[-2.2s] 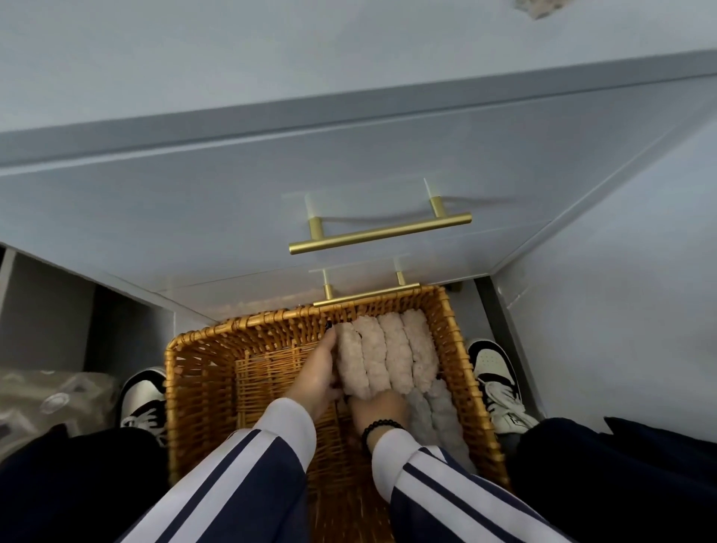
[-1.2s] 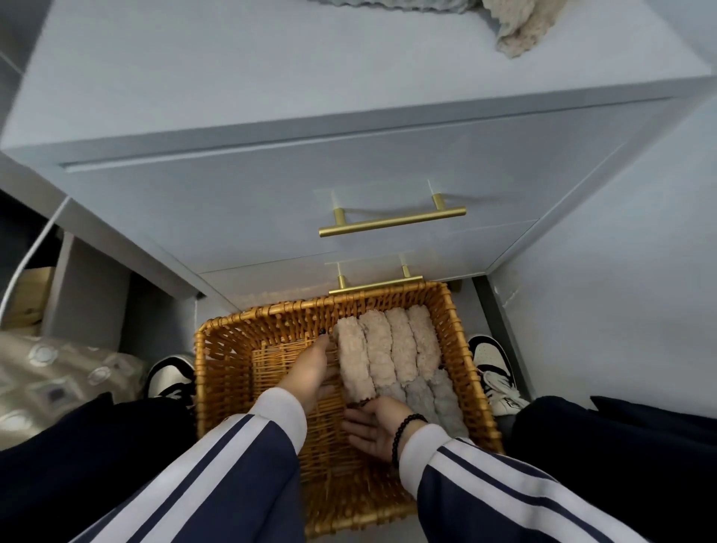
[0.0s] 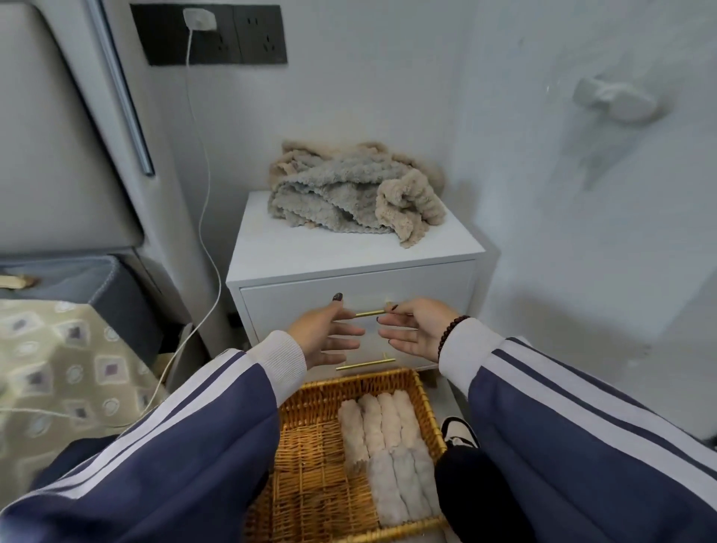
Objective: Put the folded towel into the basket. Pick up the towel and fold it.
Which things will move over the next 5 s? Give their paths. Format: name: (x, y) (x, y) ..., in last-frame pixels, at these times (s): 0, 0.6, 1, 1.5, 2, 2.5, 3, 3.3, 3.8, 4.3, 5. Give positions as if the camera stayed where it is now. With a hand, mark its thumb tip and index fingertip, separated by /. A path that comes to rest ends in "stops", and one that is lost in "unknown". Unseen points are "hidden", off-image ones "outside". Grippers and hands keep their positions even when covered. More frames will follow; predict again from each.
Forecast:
gray fluffy towel: (334, 187) (334, 187) (319, 186) (326, 178) (334, 178) (340, 240) (364, 238) (349, 284) (346, 256) (347, 262) (329, 255)
left hand: (340, 298)/(356, 315) (313, 224)/(332, 228) (264, 190)/(287, 193) (258, 186)/(285, 190) (316, 231)/(283, 179) (325, 224)/(326, 234) (357, 239)/(348, 214) unknown
right hand: (394, 311)/(384, 312) (383, 240)/(374, 231) (335, 193)/(336, 172) (342, 131)/(341, 141) (347, 129)/(337, 129) (355, 228)/(356, 208) (369, 211)/(377, 224) (386, 213)/(395, 215) (397, 206)/(382, 204) (387, 231)/(412, 229) (368, 202)/(367, 206)

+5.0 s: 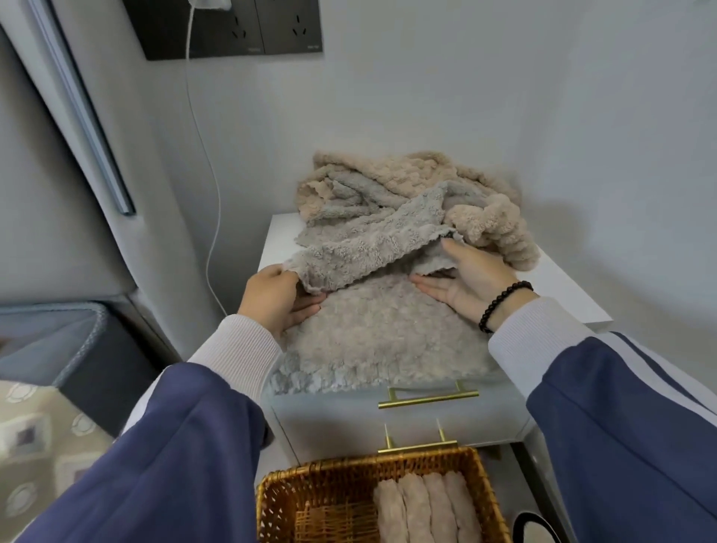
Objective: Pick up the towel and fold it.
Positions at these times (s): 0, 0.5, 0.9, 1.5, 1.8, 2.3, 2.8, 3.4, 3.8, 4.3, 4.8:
gray fluffy towel: (375, 313) (372, 303) (388, 313) (389, 333) (386, 332) (360, 319) (356, 321) (359, 327) stops
left hand: (293, 283)/(309, 274) (284, 225)/(305, 248) (311, 286)/(304, 279) (302, 329)/(285, 307) (316, 333)/(322, 303) (278, 332)/(268, 288) (279, 355)/(282, 284) (281, 359)/(276, 295) (279, 364)/(277, 287) (257, 301)/(243, 278) (273, 314)/(257, 281)
right hand: (434, 241)/(428, 243) (421, 247)/(419, 250) (472, 269)/(485, 260) (485, 292)/(489, 284) (466, 310)/(472, 293) (448, 301)/(438, 279) (451, 307)/(439, 282) (469, 342)/(449, 299) (467, 360)/(450, 297) (449, 265)/(451, 258) (425, 304)/(451, 297)

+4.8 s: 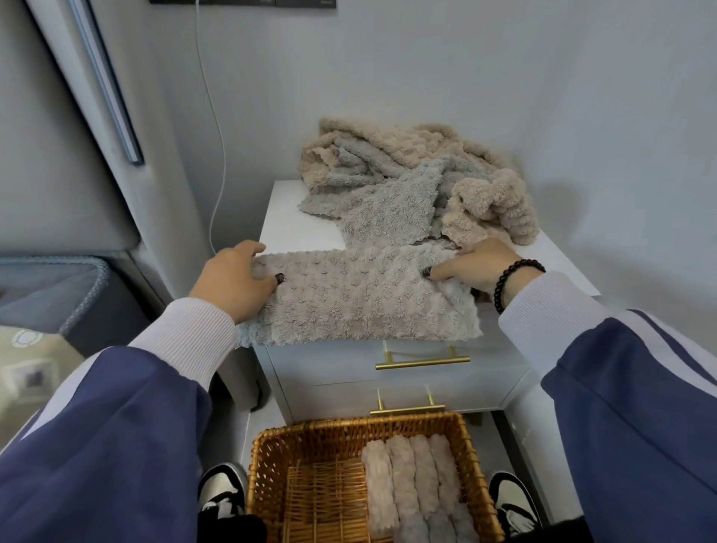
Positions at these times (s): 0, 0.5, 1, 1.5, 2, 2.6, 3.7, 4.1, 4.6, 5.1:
gray fluffy towel: (361, 294) (364, 293) (360, 294) (359, 289) (365, 288) (358, 292) (363, 293) (397, 295) (433, 348) (407, 350)
left hand: (278, 275)/(262, 243) (281, 259)/(266, 228) (251, 249)/(253, 232) (245, 253)/(250, 243) (334, 282)/(325, 246) (338, 288)/(329, 251) (279, 273)/(269, 287) (285, 261)/(268, 256) (346, 287)/(350, 291) (387, 299)/(414, 310)
right hand: (427, 271)/(452, 268) (447, 242)/(450, 242) (446, 269)/(434, 252) (447, 263)/(444, 235) (439, 265)/(452, 236) (386, 261)/(385, 228) (437, 274)/(458, 255) (483, 290)/(502, 271) (549, 273)/(543, 254) (414, 319)/(414, 292)

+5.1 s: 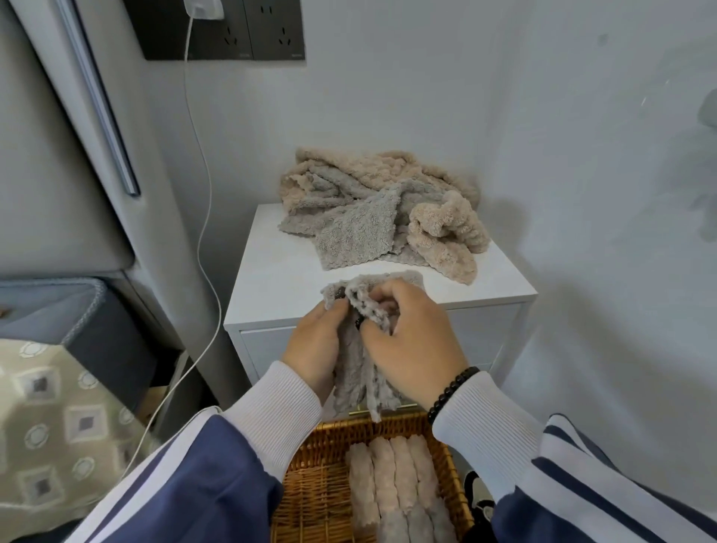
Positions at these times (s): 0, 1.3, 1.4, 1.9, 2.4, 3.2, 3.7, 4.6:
gray fluffy towel: (361, 341) (371, 333) (378, 348) (376, 377) (366, 330) (397, 315) (409, 369) (392, 485)
left hand: (345, 301)/(368, 309) (337, 326)/(330, 300) (348, 346)/(338, 309) (346, 343)/(361, 335) (324, 307)/(337, 302) (334, 340)/(351, 282) (357, 315)/(377, 340) (363, 503)/(370, 469)
right hand: (364, 314)/(363, 293) (382, 303)/(389, 288) (383, 315)/(386, 297) (392, 341)/(400, 341) (391, 332)/(379, 313) (468, 344)/(419, 291) (461, 316)/(454, 351) (416, 514)/(401, 479)

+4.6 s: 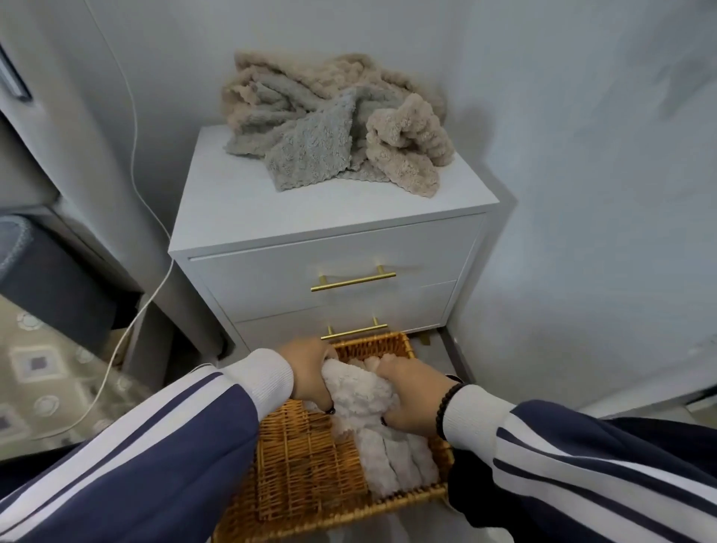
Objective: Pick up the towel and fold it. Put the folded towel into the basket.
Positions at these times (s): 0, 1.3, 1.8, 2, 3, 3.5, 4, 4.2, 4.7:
gray fluffy towel: (358, 392) (338, 445) (347, 451) (352, 455) (354, 448) (352, 428) (360, 434) (362, 433) (356, 458)
left hand: (331, 409)/(338, 380) (328, 452)/(312, 432) (358, 442)/(348, 424) (363, 437)/(347, 426) (353, 429)/(345, 433) (321, 401)/(331, 415) (349, 360)/(350, 372) (351, 365)/(344, 371) (338, 369)/(345, 379)
right hand: (380, 412)/(367, 386) (346, 471)/(352, 475) (360, 478)/(366, 475) (367, 476)/(367, 482) (362, 473)/(367, 475) (342, 481)/(344, 483) (351, 495)/(333, 463) (354, 494)/(339, 467) (376, 503)/(361, 475)

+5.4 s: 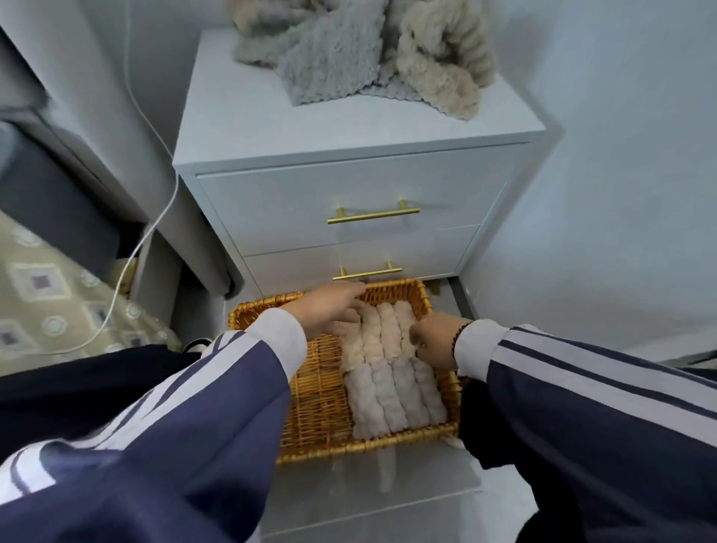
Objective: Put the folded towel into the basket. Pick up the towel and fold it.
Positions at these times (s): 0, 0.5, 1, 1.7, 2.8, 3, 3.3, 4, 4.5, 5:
beige fluffy towel: (445, 54) (445, 54) (445, 54) (438, 47) (345, 158) (335, 199) (348, 168) (334, 218) (319, 160) (323, 152)
left hand: (365, 282)/(362, 288) (363, 202)/(369, 200) (349, 78)/(366, 69) (306, 61)/(325, 50) (323, 57)/(312, 77) (346, 69)/(311, 73) (344, 46)/(311, 40) (236, 104)/(252, 97) (231, 34)/(218, 53) (214, 34)/(232, 86)
right hand: (417, 345)/(411, 337) (413, 240)/(416, 236) (398, 92)/(386, 87) (406, 46)/outside (333, 103)/(353, 59) (302, 153)/(300, 55) (378, 112)/(361, 82) (381, 124)/(381, 122) (390, 92)/(395, 94) (391, 58)/(400, 70)

